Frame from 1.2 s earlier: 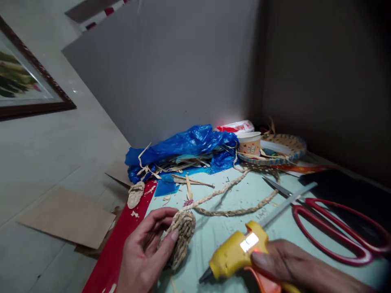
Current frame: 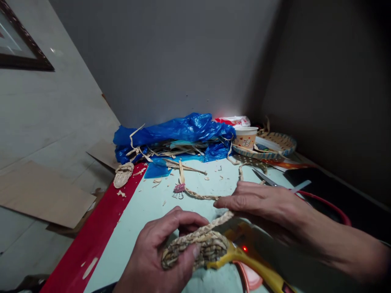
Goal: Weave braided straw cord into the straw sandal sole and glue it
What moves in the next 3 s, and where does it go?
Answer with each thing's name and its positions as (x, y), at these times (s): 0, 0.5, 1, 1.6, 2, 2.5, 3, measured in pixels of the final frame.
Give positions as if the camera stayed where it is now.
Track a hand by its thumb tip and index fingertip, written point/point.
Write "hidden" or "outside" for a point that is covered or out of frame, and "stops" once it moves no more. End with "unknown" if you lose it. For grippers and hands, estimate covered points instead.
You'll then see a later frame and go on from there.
woven straw sandal sole: (195, 250) (196, 246) (195, 241) (198, 248) (202, 253) (198, 250) (198, 246)
braided straw cord: (235, 191) (235, 195) (237, 195) (239, 196) (239, 196) (238, 196) (242, 195)
left hand: (195, 244)/(208, 228) (195, 234)/(210, 224) (195, 231)/(212, 219) (198, 237)/(214, 226) (201, 241)/(214, 224) (197, 239)/(212, 227) (193, 233)/(207, 222)
right hand: (240, 215)/(214, 209) (242, 232)/(233, 233) (236, 229)/(226, 220) (251, 226)/(227, 216) (236, 237)/(235, 228) (255, 226)/(234, 230) (248, 232)/(233, 237)

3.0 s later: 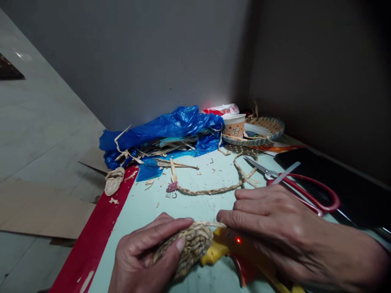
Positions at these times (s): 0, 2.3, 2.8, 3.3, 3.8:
woven straw sandal sole: (186, 249) (206, 247) (200, 260) (196, 265) (195, 267)
left hand: (182, 235)/(194, 223) (190, 232)/(195, 215) unknown
right hand: (236, 227)/(223, 233) (223, 219)/(217, 243) (229, 239)/(211, 253) (227, 243)/(208, 247) (214, 245)/(201, 241)

